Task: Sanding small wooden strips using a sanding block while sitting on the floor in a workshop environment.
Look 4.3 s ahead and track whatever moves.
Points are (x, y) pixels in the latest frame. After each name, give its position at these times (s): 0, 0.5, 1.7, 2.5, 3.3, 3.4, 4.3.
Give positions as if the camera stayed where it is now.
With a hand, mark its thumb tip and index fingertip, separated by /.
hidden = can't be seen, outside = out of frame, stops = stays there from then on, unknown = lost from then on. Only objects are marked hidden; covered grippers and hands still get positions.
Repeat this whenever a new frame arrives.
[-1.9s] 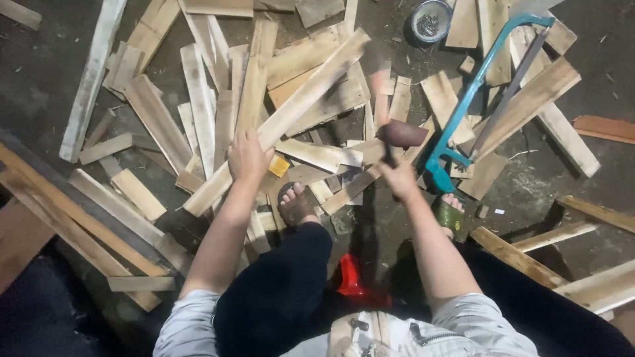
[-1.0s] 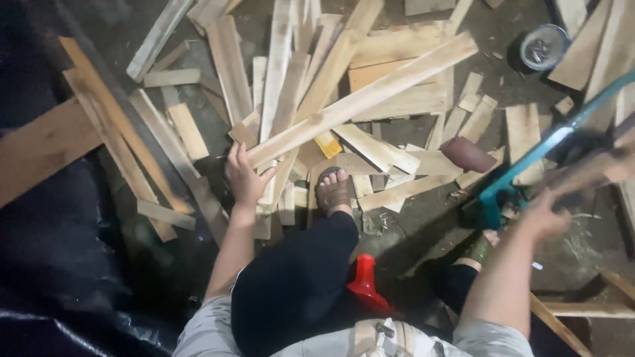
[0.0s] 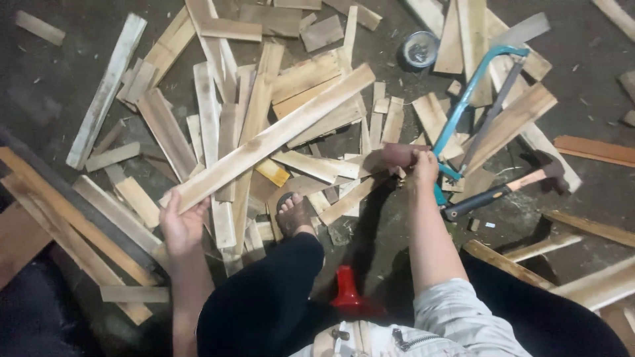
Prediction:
long tan wooden strip: (270, 139) (317, 140) (281, 132) (287, 140) (288, 135) (286, 136) (295, 156)
reddish-brown sandpaper piece: (401, 155) (292, 148) (355, 135) (292, 141) (358, 139) (383, 151) (362, 155)
left hand: (173, 189)/(173, 190) (254, 114)/(246, 104) (260, 93)/(233, 76) (233, 112)/(227, 79) (218, 104)/(212, 66) (217, 106)/(213, 69) (266, 145)/(270, 104)
right hand: (417, 146)/(419, 155) (296, 174)/(297, 170) (357, 168)/(351, 128) (296, 179)/(286, 148) (355, 156)/(346, 138) (384, 170)/(385, 143) (364, 149)/(364, 149)

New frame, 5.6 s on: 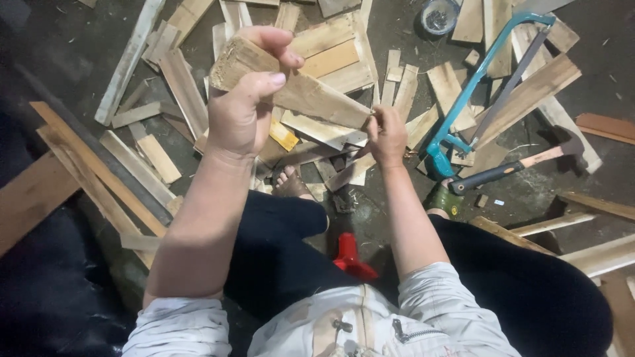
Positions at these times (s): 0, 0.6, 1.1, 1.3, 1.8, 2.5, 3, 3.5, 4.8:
long tan wooden strip: (303, 94) (307, 94) (306, 97) (311, 97) (331, 99) (290, 87) (272, 100) (284, 100) (269, 96)
reddish-brown sandpaper piece: (371, 123) (373, 121) (374, 119) (377, 120) (377, 123) (384, 138) (387, 121) (348, 97) (310, 98)
left hand: (274, 83)/(282, 39) (286, 82)/(288, 41) (290, 81)/(289, 44) (298, 82)/(298, 47) (294, 91)/(298, 51) (229, 43)/(216, 16) (144, 45)/(161, 29) (170, 49)/(170, 36) (165, 38)/(181, 36)
right hand: (373, 120)/(376, 108) (378, 117)/(380, 114) (384, 108)/(378, 114) (382, 115)/(384, 113) (382, 118)/(385, 118) (363, 153)/(384, 152) (379, 133)/(382, 132) (344, 134)/(339, 110) (323, 141)/(306, 110)

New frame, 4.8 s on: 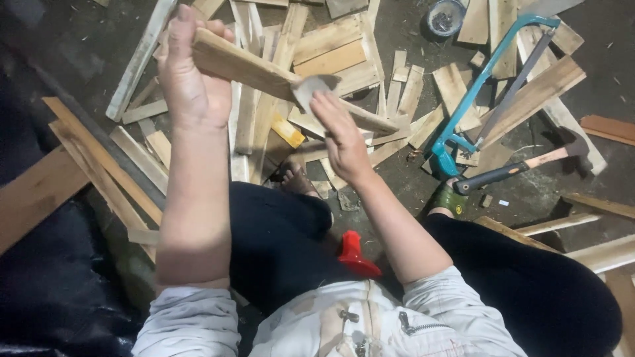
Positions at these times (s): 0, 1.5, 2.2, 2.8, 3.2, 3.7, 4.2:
long tan wooden strip: (278, 82) (287, 91) (331, 93) (367, 67) (369, 66) (395, 64) (336, 82)
reddish-brown sandpaper piece: (315, 90) (343, 96) (363, 96) (402, 69) (401, 68) (439, 72) (373, 61)
left hand: (182, 22)/(196, 23) (211, 34)/(232, 24) (334, 97)/(333, 38) (290, 143)/(318, 119) (218, 121)/(233, 115) (153, 81)/(154, 74) (319, 113)/(292, 15)
right hand: (327, 132)/(311, 101) (345, 132)/(339, 100) (360, 129)/(359, 111) (392, 106)/(400, 80) (387, 107)/(393, 81) (411, 101)/(423, 65) (377, 107)/(374, 97)

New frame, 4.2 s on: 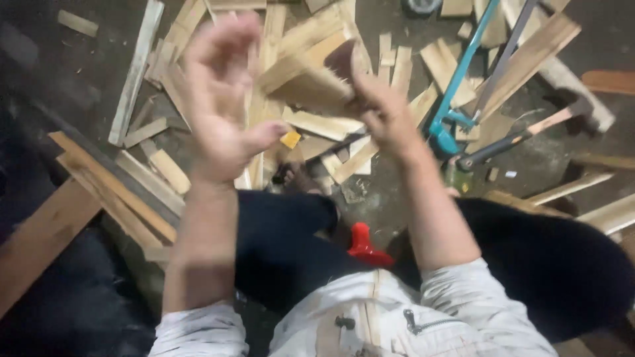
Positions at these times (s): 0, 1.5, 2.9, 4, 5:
long tan wooden strip: (310, 87) (295, 52) (253, 86) (186, 102) (136, 121)
reddish-brown sandpaper piece: (343, 61) (353, 93) (393, 121) (327, 103) (282, 122)
left hand: (282, 127)/(235, 37) (330, 92)/(311, 71) (262, 81)/(264, 62) (145, 95)/(205, 80) (89, 120)/(149, 102)
right hand: (354, 107)/(350, 98) (356, 119)/(349, 94) (398, 109)/(402, 95) (315, 123)/(308, 107) (290, 151)/(283, 121)

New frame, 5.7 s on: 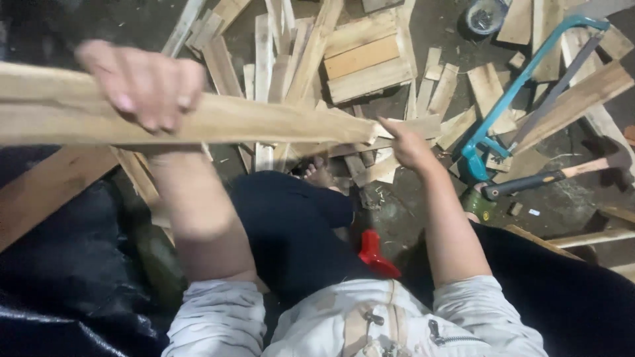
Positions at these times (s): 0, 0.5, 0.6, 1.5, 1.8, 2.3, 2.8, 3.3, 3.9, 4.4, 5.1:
long tan wooden strip: (193, 117) (196, 115) (211, 118) (273, 72) stops
reddish-brown sandpaper piece: (382, 129) (408, 167) (408, 170) (406, 169) (424, 156) (433, 141) (396, 60) (416, 100) (421, 105) (407, 95) (379, 76)
whitish wooden strip: (264, 69) (264, 69) (264, 69) (250, 95) (295, 69) (407, 115) (393, 60) (394, 62) (391, 52) (441, 47) (372, 39)
left hand: (106, 95)/(120, 97) (149, 162)/(162, 139) (172, 164)/(187, 141) (259, 155)/(248, 150) (234, 174)/(229, 135) (336, 142)/(332, 121) (384, 12)/(377, 13) (363, 8)/(379, 19) (416, 66)/(384, 67) (460, 68)/(425, 34) (380, 24)/outside
right hand: (397, 147)/(380, 118) (413, 178)/(407, 164) (412, 176)/(409, 164) (410, 175)/(408, 164) (423, 161)/(431, 149) (433, 150)/(438, 134) (393, 109)/(395, 57) (413, 129)/(418, 92) (423, 125)/(420, 93) (393, 122)/(386, 111) (383, 124)/(382, 74)

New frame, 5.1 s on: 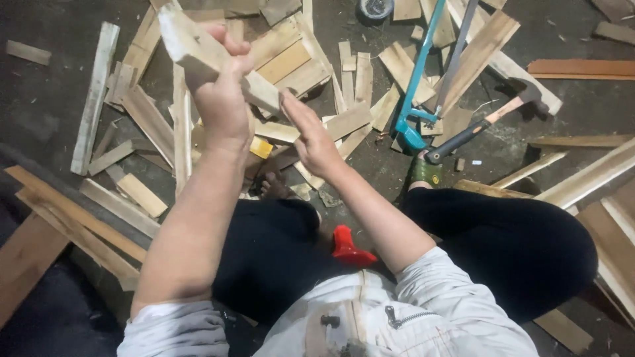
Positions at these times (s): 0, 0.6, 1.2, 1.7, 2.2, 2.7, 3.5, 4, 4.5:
reddish-brown sandpaper piece: (284, 99) (320, 105) (341, 129) (263, 99) (323, 107) (350, 125) (344, 123) (302, 80) (354, 115)
whitish wooden strip: (243, 79) (279, 93) (264, 107) (265, 109) (265, 111) (267, 115) (259, 95) (258, 88) (258, 97)
left hand: (247, 62)/(226, 33) (277, 82)/(257, 54) (195, 68)/(204, 56) (211, 77)/(207, 66) (249, 104)/(229, 80) (235, 111)/(233, 92) (213, 101)/(185, 41) (241, 84)/(199, 57) (203, 76)/(170, 75)
right hand: (305, 141)/(284, 98) (331, 136)/(321, 96) (340, 145)/(337, 121) (278, 136)/(259, 104) (326, 135)/(321, 101) (353, 139)/(346, 117) (347, 145)/(340, 118) (314, 126)/(295, 82) (354, 138)/(349, 115)

